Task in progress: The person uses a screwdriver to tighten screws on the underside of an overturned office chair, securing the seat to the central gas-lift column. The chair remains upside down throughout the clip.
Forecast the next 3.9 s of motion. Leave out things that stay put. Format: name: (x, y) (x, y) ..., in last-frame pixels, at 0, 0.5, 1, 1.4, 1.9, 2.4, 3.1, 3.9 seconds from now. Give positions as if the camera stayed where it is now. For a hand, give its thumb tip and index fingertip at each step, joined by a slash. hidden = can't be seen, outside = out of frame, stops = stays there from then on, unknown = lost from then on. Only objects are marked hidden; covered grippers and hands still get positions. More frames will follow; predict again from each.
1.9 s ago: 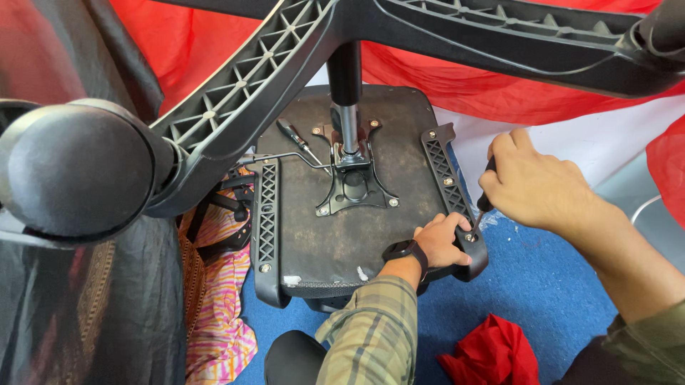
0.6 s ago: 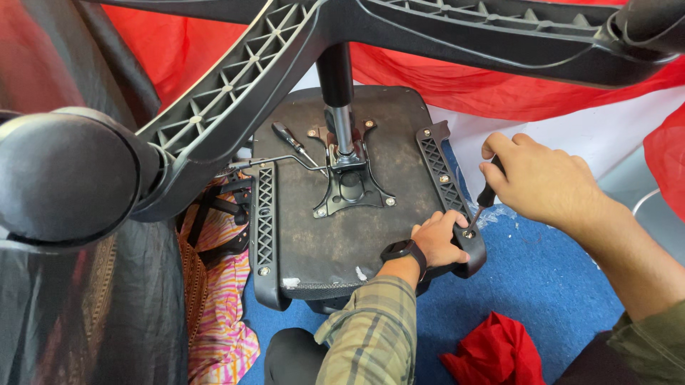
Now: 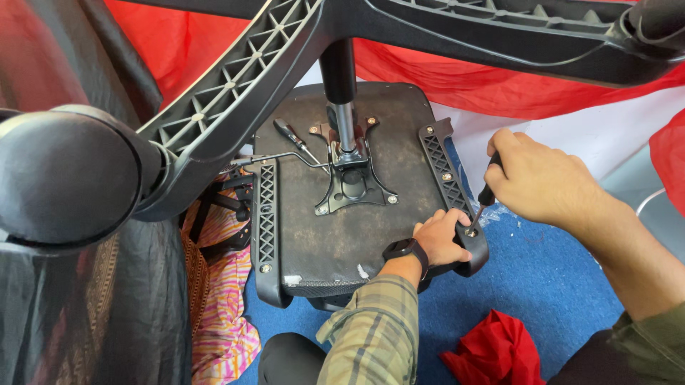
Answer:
right hand: (500, 169)/(501, 156) (466, 177)/(495, 171) (488, 169)/(500, 164) (472, 167)/(497, 168) (495, 161)/(503, 155) (502, 156)/(515, 152) (493, 169)/(502, 151) (499, 163)/(504, 148)

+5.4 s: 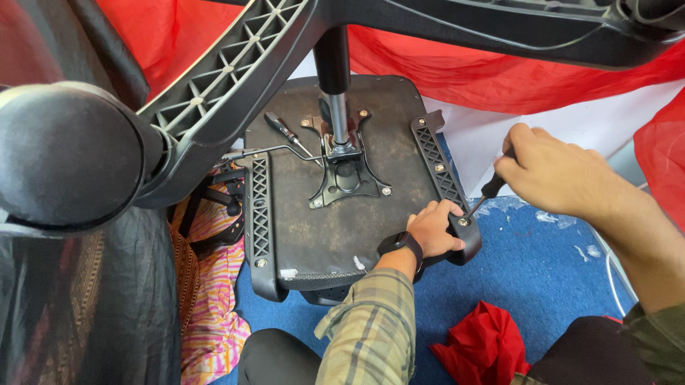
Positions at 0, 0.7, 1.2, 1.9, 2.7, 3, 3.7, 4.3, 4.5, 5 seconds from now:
left hand: (462, 248)/(459, 215) (463, 248)/(459, 215) (463, 248)/(459, 214) (461, 248)/(458, 215) (462, 246)/(459, 213) (462, 247)/(459, 214) (463, 246)/(460, 213) (464, 249)/(462, 214) (464, 248)/(461, 213) (475, 255)/(461, 211)
right hand: (502, 159)/(516, 151) (496, 153)/(532, 157) (505, 179)/(505, 160) (518, 183)/(518, 171) (494, 169)/(542, 175) (496, 170)/(506, 147) (492, 170)/(527, 164) (504, 187)/(515, 170) (498, 185)/(515, 167) (487, 178)/(521, 174)

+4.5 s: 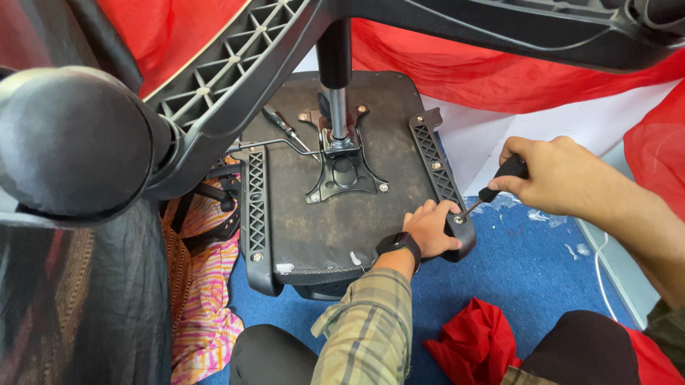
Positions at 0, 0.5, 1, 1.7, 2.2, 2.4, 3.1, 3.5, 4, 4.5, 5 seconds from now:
black-handled screwdriver: (492, 189) (491, 190) (510, 178) (482, 165) (415, 156) (410, 154) (411, 154) (410, 153) (403, 148) stops
left hand: (459, 248)/(457, 213) (471, 254)/(457, 210) (484, 237)/(456, 204) (452, 218)/(435, 198) (400, 212)/(390, 182) stops
right hand: (494, 185)/(511, 167) (483, 178)/(517, 174) (519, 166)/(540, 164) (494, 165)/(498, 145) (433, 154)/(425, 133) (427, 151)/(418, 130) (430, 149)/(417, 136) (428, 148)/(415, 130) (404, 135)/(413, 114) (403, 128)/(411, 110) (395, 134)/(401, 111)

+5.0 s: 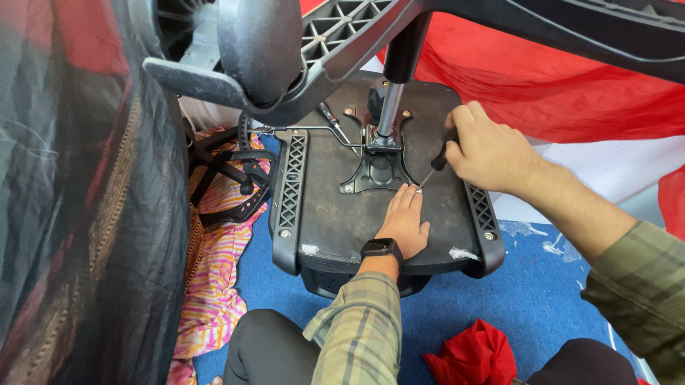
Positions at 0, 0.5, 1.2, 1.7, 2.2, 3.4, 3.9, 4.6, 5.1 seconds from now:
right hand: (442, 144)/(451, 123) (449, 135)/(461, 124) (454, 134)/(460, 115) (453, 124)/(463, 122) (450, 131)/(471, 126) (462, 119)/(491, 122) (458, 124)/(489, 122) (460, 121)/(481, 108) (459, 123)/(480, 107)

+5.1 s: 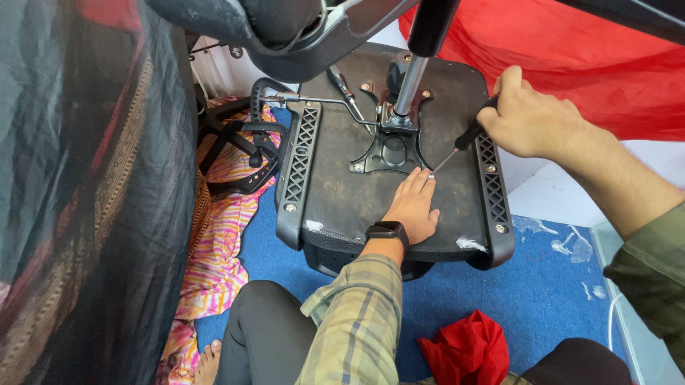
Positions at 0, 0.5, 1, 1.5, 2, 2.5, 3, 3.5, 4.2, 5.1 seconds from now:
black-handled screwdriver: (467, 138) (473, 141) (468, 142) (449, 141) (459, 141) (457, 144) (470, 143) (469, 147) (457, 143) (462, 141)
right hand: (484, 109)/(506, 93) (492, 112)/(520, 97) (488, 114)/(520, 111) (450, 110)/(481, 105) (466, 116)/(506, 115) (466, 124)/(466, 118) (487, 127)/(504, 101) (486, 135)/(492, 110) (469, 132)/(472, 110) (480, 126)/(480, 108)

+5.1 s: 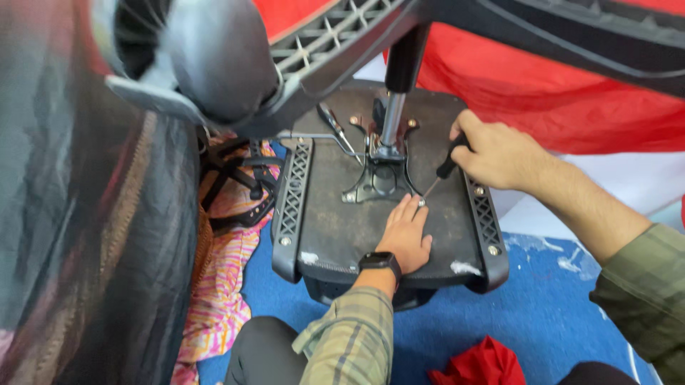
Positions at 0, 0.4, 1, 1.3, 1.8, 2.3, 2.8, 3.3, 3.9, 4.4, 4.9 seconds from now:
black-handled screwdriver: (446, 167) (450, 172) (451, 169) (451, 171) (444, 170) (441, 167) (441, 165) (436, 171) (432, 169) (437, 168) (438, 167)
right hand: (461, 152)/(461, 135) (464, 158)/(462, 139) (463, 156)/(472, 134) (461, 160)/(464, 133) (454, 150)/(455, 133) (446, 150)/(448, 135) (444, 151)/(447, 133) (436, 155)/(440, 132) (433, 149)/(434, 137) (440, 148)/(442, 135) (440, 148)/(442, 134)

